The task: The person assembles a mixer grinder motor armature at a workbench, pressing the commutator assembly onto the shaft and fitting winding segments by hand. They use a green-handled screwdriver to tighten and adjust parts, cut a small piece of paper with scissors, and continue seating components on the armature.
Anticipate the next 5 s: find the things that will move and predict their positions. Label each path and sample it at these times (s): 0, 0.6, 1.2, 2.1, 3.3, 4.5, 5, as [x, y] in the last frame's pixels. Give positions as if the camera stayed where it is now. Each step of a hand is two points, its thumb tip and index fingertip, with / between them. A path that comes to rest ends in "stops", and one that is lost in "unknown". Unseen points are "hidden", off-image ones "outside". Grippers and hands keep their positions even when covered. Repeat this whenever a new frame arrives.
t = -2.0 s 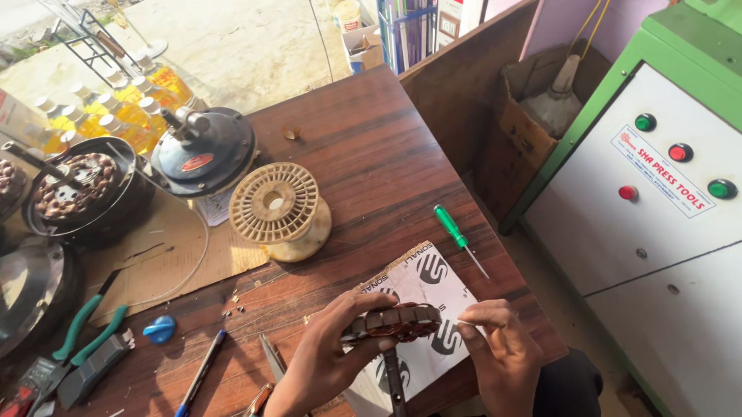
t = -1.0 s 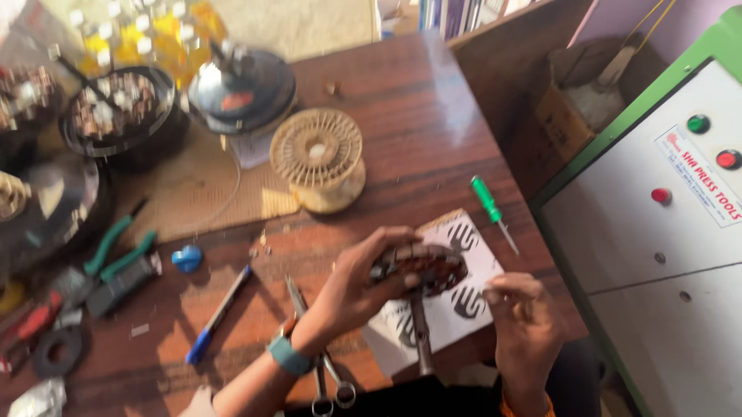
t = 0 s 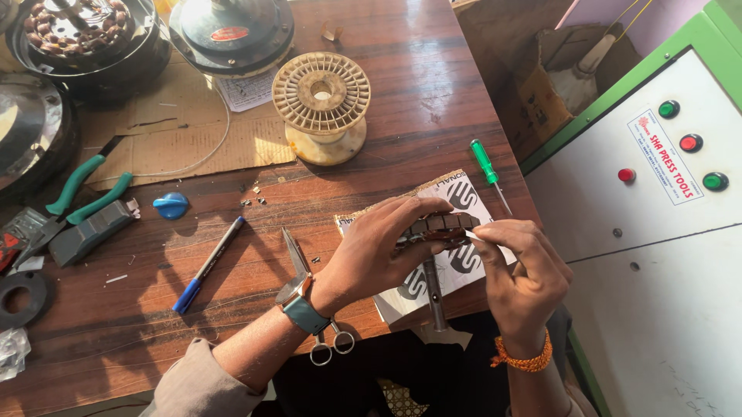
copper-wound motor stator with shaft: [436, 232] [439, 230] [433, 232] [431, 235] [441, 233] [433, 264] [437, 264]
small white insulation paper strip: [472, 235] [462, 233] [457, 231] [450, 238] hidden [448, 274] [442, 273]
left hand: [440, 251]/[445, 204] [449, 246]/[453, 204] [447, 241]/[444, 218] [445, 248]/[439, 217] [451, 244]/[449, 212] [449, 287]/[428, 246] [441, 278]/[421, 246]
right hand: [475, 232]/[484, 229] [466, 232]/[478, 230] [462, 236]/[469, 229] [458, 242]/[455, 231] [473, 232]/[464, 224] [448, 283]/[451, 241] [442, 279]/[445, 241]

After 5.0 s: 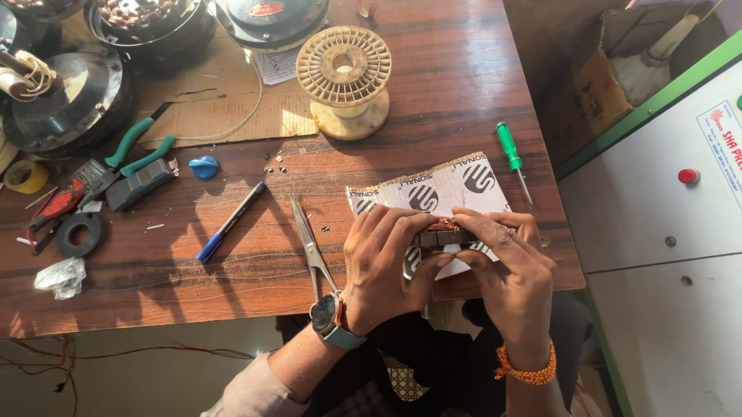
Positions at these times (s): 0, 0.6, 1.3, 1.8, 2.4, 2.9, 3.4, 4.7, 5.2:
copper-wound motor stator with shaft: [448, 237] [439, 248] [433, 248] [431, 249] [430, 249] [433, 251] [425, 256] [428, 255] [430, 253]
small white insulation paper strip: [452, 248] [442, 266] [435, 264] [436, 271] hidden hidden hidden hidden hidden
left hand: [450, 253]/[432, 218] [443, 270]/[437, 227] [434, 261]/[426, 232] [438, 277]/[419, 219] [444, 281]/[422, 246] [445, 286]/[427, 250] [428, 290]/[426, 254] [439, 294]/[427, 254] [442, 285]/[425, 261]
right hand: [451, 254]/[459, 216] [447, 268]/[452, 229] [438, 264]/[439, 227] [440, 271]/[445, 228] [441, 275]/[447, 231] [447, 276]/[451, 238] [437, 286]/[450, 246] [435, 291]/[451, 249] [445, 280]/[453, 254]

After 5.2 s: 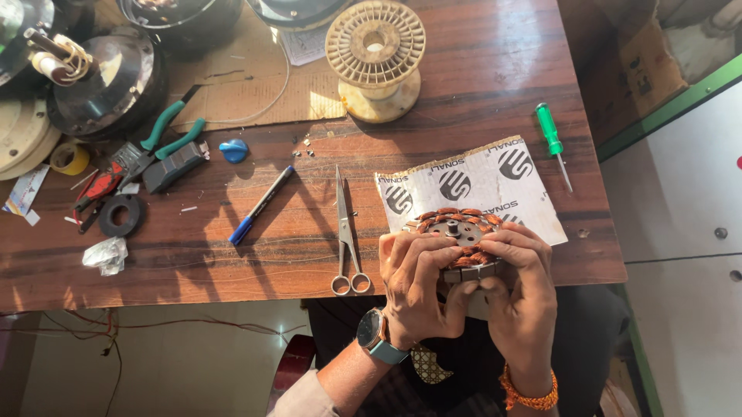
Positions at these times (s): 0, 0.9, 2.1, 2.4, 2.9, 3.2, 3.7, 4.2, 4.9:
copper-wound motor stator with shaft: [460, 243] [461, 244] [456, 224] [448, 217] [444, 208] [444, 200] [509, 196] [495, 216] [501, 217]
green-handled screwdriver: [554, 147] [554, 147] [554, 147] [547, 147] [529, 130] [601, 100] [661, 171] [621, 283] [597, 217]
white printed cardboard sheet: [467, 205] [467, 205] [476, 203] [475, 206] [474, 208] [479, 205] [485, 211] [470, 216] [470, 216]
left hand: [473, 277]/[455, 251] [458, 286]/[476, 257] [442, 222]/[474, 214] [420, 202]/[456, 194] [458, 227]/[404, 176] [483, 206]/[412, 161] [501, 215]/[490, 134] [491, 218]/[503, 119] [526, 241]/[535, 142]
right hand: [476, 271]/[485, 245] [469, 283]/[488, 237] [545, 159]/[550, 141] [555, 152]/[548, 144] [514, 132]/[530, 104] [584, 98]/[581, 72] [593, 139]/[597, 132] [553, 238]/[577, 225] [546, 205]/[577, 150]

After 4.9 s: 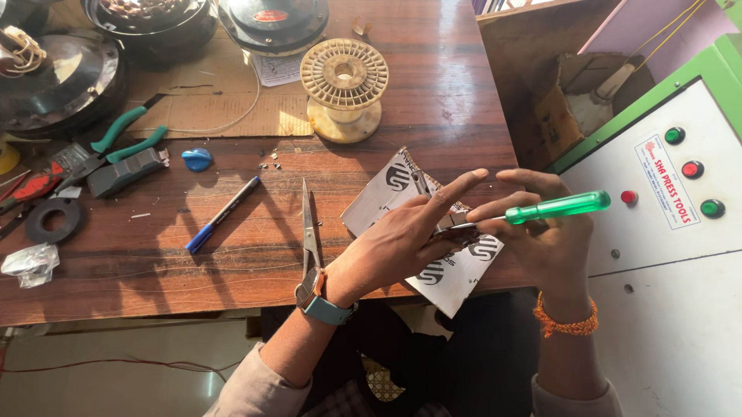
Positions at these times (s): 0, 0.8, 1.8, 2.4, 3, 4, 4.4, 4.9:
copper-wound motor stator with shaft: [449, 228] [447, 226] [440, 228] [436, 231] [424, 223] [441, 227] [436, 229] [431, 227]
green-handled screwdriver: [522, 214] [519, 217] [517, 237] [547, 260] [538, 257] [525, 249] [501, 273] [480, 283]
left hand: [469, 250]/[475, 165] [450, 236]/[438, 209] [444, 240]/[431, 216] [437, 233]/[435, 205] [417, 215]/[412, 197] [445, 231]/[441, 189] [437, 239]/[435, 191] [434, 240]/[435, 207]
right hand: [484, 218]/[506, 174] [480, 211]/[499, 193] [484, 227]/[501, 221] [525, 247]/[515, 231] [521, 240]/[512, 230] [496, 223]/[500, 218] [471, 256]/[478, 242] [447, 256]/[455, 246]

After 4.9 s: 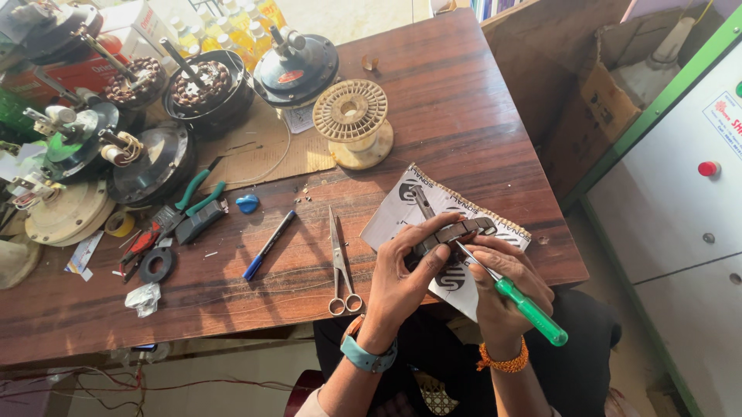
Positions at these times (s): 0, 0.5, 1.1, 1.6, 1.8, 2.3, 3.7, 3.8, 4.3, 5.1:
copper-wound motor stator with shaft: [450, 237] [448, 240] [449, 242] [445, 233] [448, 239] [449, 237] [457, 262] [462, 266] [466, 281] [466, 278]
green-handled screwdriver: [508, 288] [498, 292] [492, 296] [480, 287] [489, 290] [488, 289] [490, 200] [478, 201] stops
left hand: [451, 250]/[454, 217] [450, 252]/[457, 219] [446, 256]/[456, 225] [438, 245]/[429, 198] [445, 251]/[438, 206] [443, 251]/[442, 213] [466, 278]/[426, 203] [466, 281]/[423, 207] [474, 297]/[442, 206] [471, 299]/[457, 207]
right hand: [469, 264]/[478, 252] [464, 258]/[474, 254] [461, 259]/[467, 262] [452, 254]/[458, 250] [458, 257]/[464, 253] [457, 258]/[463, 253] [500, 215]/[517, 213] [502, 196]/[512, 195] [470, 288]/[477, 277] [485, 284]/[494, 268]

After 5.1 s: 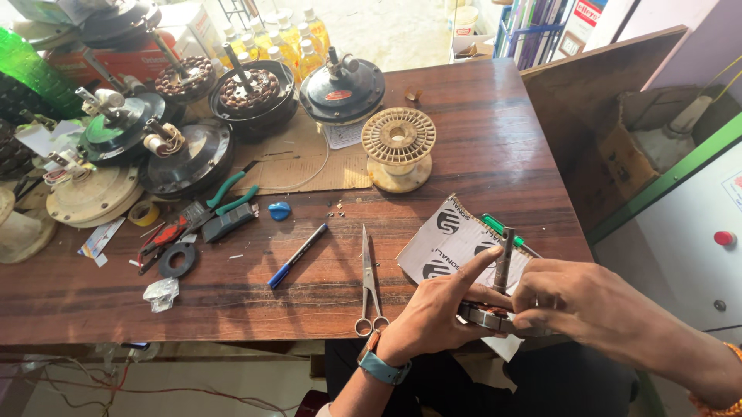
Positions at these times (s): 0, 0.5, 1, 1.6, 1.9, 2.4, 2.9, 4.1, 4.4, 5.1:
copper-wound motor stator with shaft: [499, 316] [507, 324] [508, 315] [501, 278] [503, 275] [495, 270] [498, 266] [504, 268] [508, 267] [511, 265]
small white insulation paper strip: hidden hidden [533, 262] [594, 300] [598, 297] hidden hidden [532, 272] [533, 272] [539, 273]
left hand: [500, 338]/[496, 244] [503, 344]/[509, 253] [503, 334]/[510, 246] [507, 294]/[517, 252] [504, 293]/[510, 250] [500, 285]/[498, 229] [504, 285]/[505, 235] [520, 284]/[526, 247] stops
right hand: [517, 325]/[524, 309] [514, 332]/[524, 328] [527, 258]/[531, 269] [609, 316]/[596, 297] [616, 320]/[615, 313] [514, 289]/[522, 291] [510, 287]/[520, 288] [536, 271]/[547, 269] [542, 272]/[542, 266] [545, 272]/[549, 264]

